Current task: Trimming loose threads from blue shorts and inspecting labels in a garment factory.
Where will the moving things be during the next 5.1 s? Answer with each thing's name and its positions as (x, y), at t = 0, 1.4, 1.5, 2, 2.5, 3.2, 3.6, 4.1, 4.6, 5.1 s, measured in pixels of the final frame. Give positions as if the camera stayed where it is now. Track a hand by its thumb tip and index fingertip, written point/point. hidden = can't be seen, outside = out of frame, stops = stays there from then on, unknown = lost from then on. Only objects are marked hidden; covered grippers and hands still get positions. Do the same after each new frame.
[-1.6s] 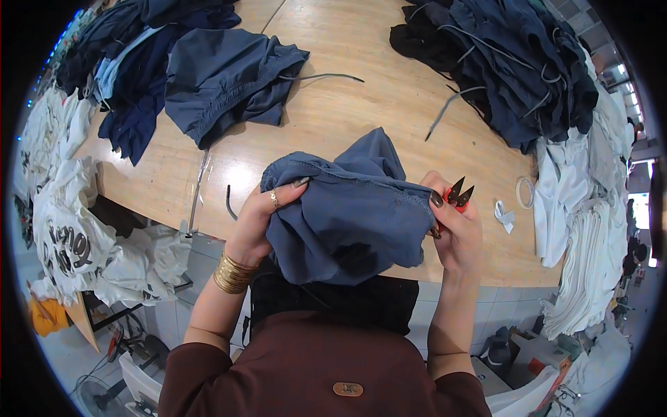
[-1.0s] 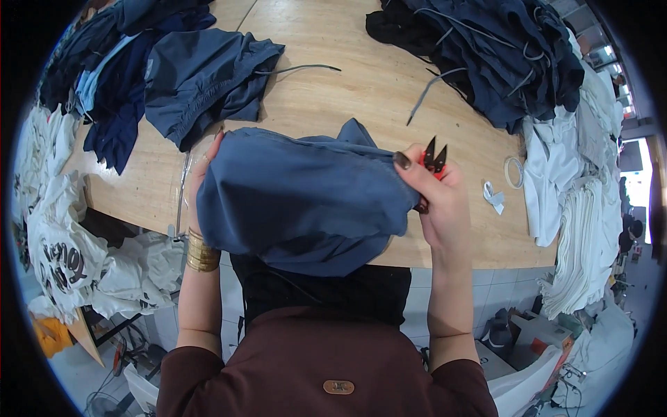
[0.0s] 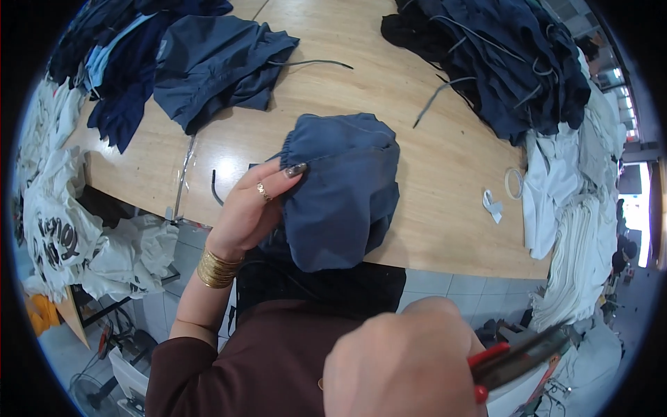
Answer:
blue-gray drawstring shorts: (336, 193) (330, 199) (329, 197) (327, 191) (325, 191) (328, 192) (329, 193) (328, 191) (331, 201) (320, 183)
red thread snips: (511, 365) (437, 210) (427, 215) (385, 209) (411, 205) (398, 207) (396, 208) (413, 204) (429, 190) (429, 200)
left hand: (286, 169)/(315, 156) (335, 189)/(310, 114) (337, 186)/(310, 109) (340, 207)/(325, 123) (336, 197)/(324, 115) (334, 207)/(328, 121) (335, 205)/(330, 122) (337, 204)/(335, 120) (332, 188)/(341, 139) (353, 201)/(355, 183)
right hand: outside (397, 185)/(408, 165) (382, 197)/(390, 180) (376, 206)/(379, 192) (382, 212)/(406, 188) (377, 214)/(396, 196) (376, 214)/(394, 198) (386, 207)/(400, 191) (385, 188)/(399, 187) (388, 192)/(398, 191)

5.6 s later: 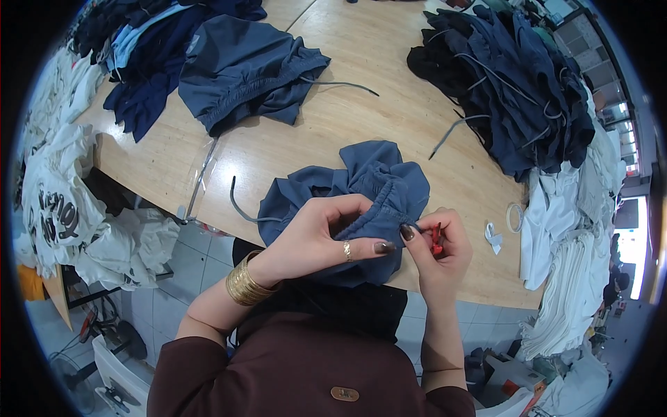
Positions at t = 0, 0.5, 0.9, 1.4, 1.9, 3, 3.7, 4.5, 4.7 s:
blue-gray drawstring shorts: (356, 208) (354, 209) (354, 210) (356, 205) (359, 206) (359, 214) (356, 218) (338, 214) (341, 226)
red thread snips: (436, 241) (432, 237) (418, 237) (415, 237) (416, 239) (412, 235) (418, 231) (434, 225) (418, 224)
left hand: (377, 245)/(380, 226) (376, 237)/(378, 225) (374, 240)/(378, 226) (372, 237)/(378, 222) (372, 239)/(377, 226) (374, 238)/(372, 223) (354, 222)/(354, 208) (283, 175)/(282, 151) (360, 221)/(378, 180)
right hand: (403, 230)/(417, 229) (400, 245)/(436, 213) (406, 237)/(420, 217) (401, 239)/(415, 224) (403, 244)/(417, 228) (402, 239)/(416, 225) (386, 241)/(400, 219) (411, 230)/(414, 227) (395, 231)/(394, 226)

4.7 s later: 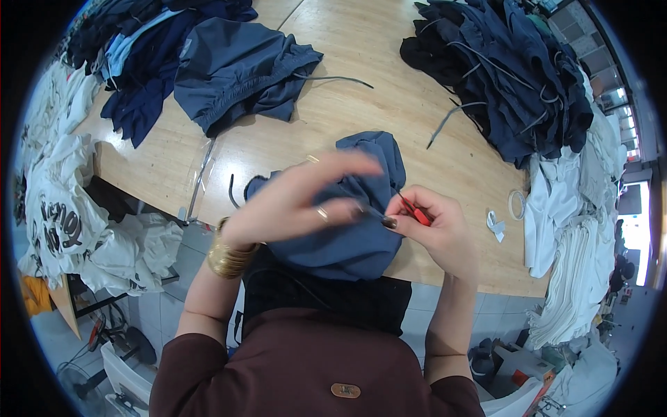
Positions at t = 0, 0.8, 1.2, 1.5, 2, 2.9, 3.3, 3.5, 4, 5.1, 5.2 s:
red thread snips: (416, 212) (418, 221) (413, 220) (414, 223) (433, 220) (438, 227) (450, 210) (429, 221) stops
left hand: (357, 211)/(373, 169) (354, 202)/(363, 201) (354, 207)/(363, 205) (358, 208)/(367, 207) (360, 206)/(368, 207) (358, 200)/(372, 201) (364, 198)/(371, 204) (366, 199)/(370, 206) (369, 207)/(371, 214) (363, 205)/(376, 207) (365, 205)/(376, 207)
right hand: (393, 219)/(392, 215) (398, 218)/(412, 202) (405, 223)/(410, 207) (404, 226)/(409, 211) (415, 229)/(426, 208) (399, 210)/(407, 198) (416, 206)/(448, 181) (406, 224)/(424, 208) (406, 225)/(424, 216) (405, 218)/(418, 209) (405, 219)/(418, 210)

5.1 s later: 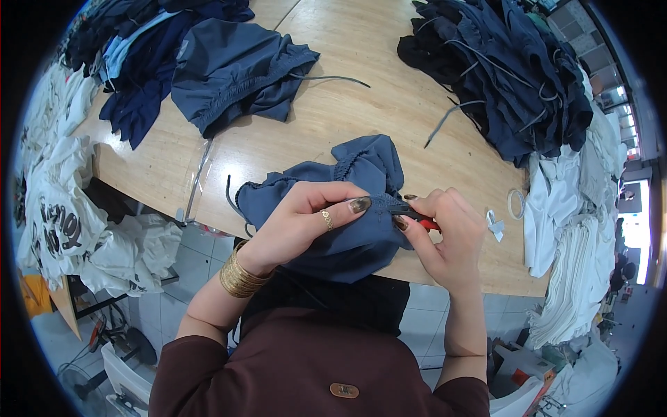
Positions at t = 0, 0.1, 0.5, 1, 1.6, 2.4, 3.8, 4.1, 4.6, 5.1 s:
blue-gray drawstring shorts: (340, 224) (340, 224) (339, 224) (339, 225) (344, 224) (346, 209) (379, 230) (375, 228) (351, 213) (354, 178)
red thread snips: (421, 219) (421, 219) (418, 220) (415, 224) (441, 209) (411, 199) (460, 196) stops
left hand: (357, 205)/(371, 208) (359, 206)/(371, 208) (357, 209)/(369, 208) (362, 213)/(372, 211) (358, 193)/(366, 196) (273, 184)/(274, 156) (408, 224)/(407, 202) (370, 217)/(376, 193) (299, 136)/(321, 132) (290, 173)/(301, 129)
right hand: (400, 219)/(414, 209) (400, 220)/(413, 211) (400, 224)/(414, 212) (398, 226)/(411, 217) (421, 204)/(430, 195) (410, 198)/(416, 182) (350, 193)/(341, 178) (351, 188)/(349, 161) (358, 233)/(366, 181) (297, 223)/(332, 156)

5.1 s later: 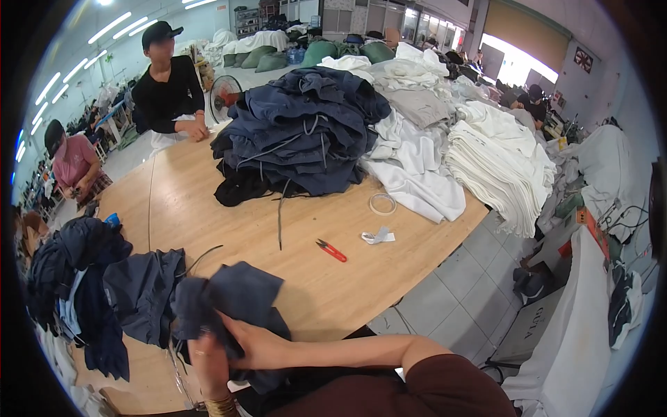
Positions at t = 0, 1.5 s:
blue-gray drawstring shorts: (238, 313) (197, 268)
left hand: (203, 335)/(193, 309) (97, 269)/(104, 260)
right hand: (232, 358)/(216, 311) (271, 145)/(263, 139)

